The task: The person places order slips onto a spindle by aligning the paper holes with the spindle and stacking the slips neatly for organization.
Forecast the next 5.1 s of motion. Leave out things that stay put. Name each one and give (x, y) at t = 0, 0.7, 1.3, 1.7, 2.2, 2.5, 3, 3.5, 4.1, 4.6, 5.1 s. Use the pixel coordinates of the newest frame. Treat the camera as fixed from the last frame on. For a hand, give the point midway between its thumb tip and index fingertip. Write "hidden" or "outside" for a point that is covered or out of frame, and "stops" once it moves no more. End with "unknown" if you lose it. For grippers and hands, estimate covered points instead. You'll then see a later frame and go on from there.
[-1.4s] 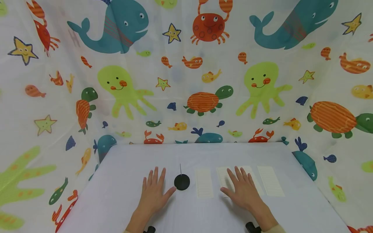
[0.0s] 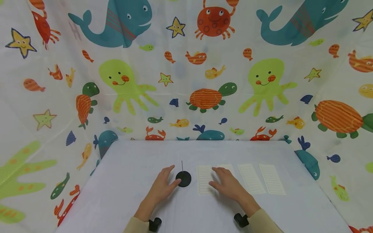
white lined order slip: (205, 180) (205, 180) (205, 180) (205, 179) (205, 179) (205, 179) (205, 179) (207, 177) (208, 174) (207, 172) (206, 170)
right hand: (208, 176) (203, 180) (205, 182) (205, 183) (205, 183) (205, 182) (206, 180) (207, 177) (208, 176) (207, 174) (206, 172)

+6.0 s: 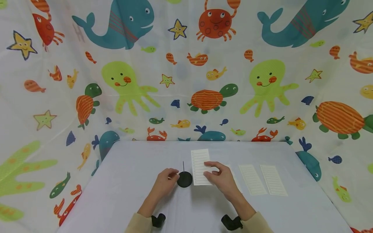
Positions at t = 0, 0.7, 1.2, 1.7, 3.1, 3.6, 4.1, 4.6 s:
white lined order slip: (201, 167) (196, 166) (193, 168) (190, 172) (189, 172) stops
left hand: (175, 175) (175, 164) (176, 158) stops
right hand: (201, 169) (196, 168) (192, 170) (190, 172) (189, 174) stops

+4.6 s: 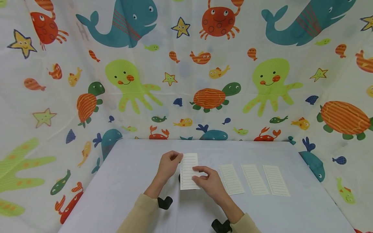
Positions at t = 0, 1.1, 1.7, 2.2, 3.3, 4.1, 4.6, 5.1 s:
white lined order slip: (189, 172) (189, 178) (189, 182) (189, 186) stops
left hand: (179, 156) (179, 162) (179, 167) (180, 171) (179, 173) (181, 177) stops
right hand: (189, 173) (189, 182) (190, 190) (191, 193) (191, 195) (194, 196) (202, 194) (210, 187)

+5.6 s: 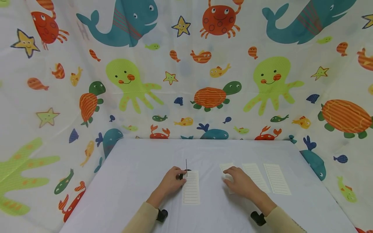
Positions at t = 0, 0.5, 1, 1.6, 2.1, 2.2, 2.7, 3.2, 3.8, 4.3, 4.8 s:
white lined order slip: (228, 176) (228, 176) (230, 178) (230, 179) (226, 177) (226, 177) (228, 179) (225, 178) (222, 176) (219, 176) (218, 176)
right hand: (221, 178) (229, 176) (232, 179) (232, 180) (230, 178) (230, 178) (229, 177) (227, 178) (225, 178) (221, 178) (219, 178)

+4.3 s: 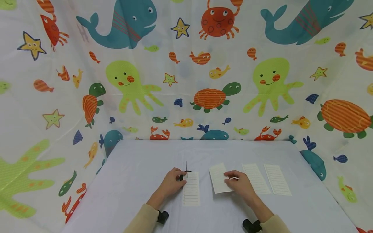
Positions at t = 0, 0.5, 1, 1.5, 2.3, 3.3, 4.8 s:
white lined order slip: (220, 178) (218, 178) (216, 176) (214, 173) (210, 170) (202, 168) (191, 171)
left hand: (183, 178) (183, 179) (183, 178) (182, 178) (180, 175) (177, 160) (180, 155)
right hand: (222, 179) (220, 179) (217, 177) (216, 175) (212, 171) (203, 169) (192, 170)

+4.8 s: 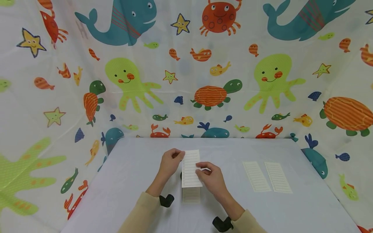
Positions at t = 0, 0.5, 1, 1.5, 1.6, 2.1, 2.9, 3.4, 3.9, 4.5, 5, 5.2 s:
white lined order slip: (192, 169) (191, 168) (191, 168) (192, 168) (192, 168) (192, 168) (191, 171) (192, 176) (191, 180) (191, 183) (191, 185) (191, 186)
left hand: (181, 153) (180, 153) (180, 154) (180, 154) (181, 154) (181, 154) (181, 158) (181, 161) (181, 165) (182, 169) stops
right hand: (193, 168) (192, 168) (192, 169) (193, 169) (193, 169) (193, 169) (193, 172) (193, 178) (194, 182) (193, 186) (194, 189) (194, 190)

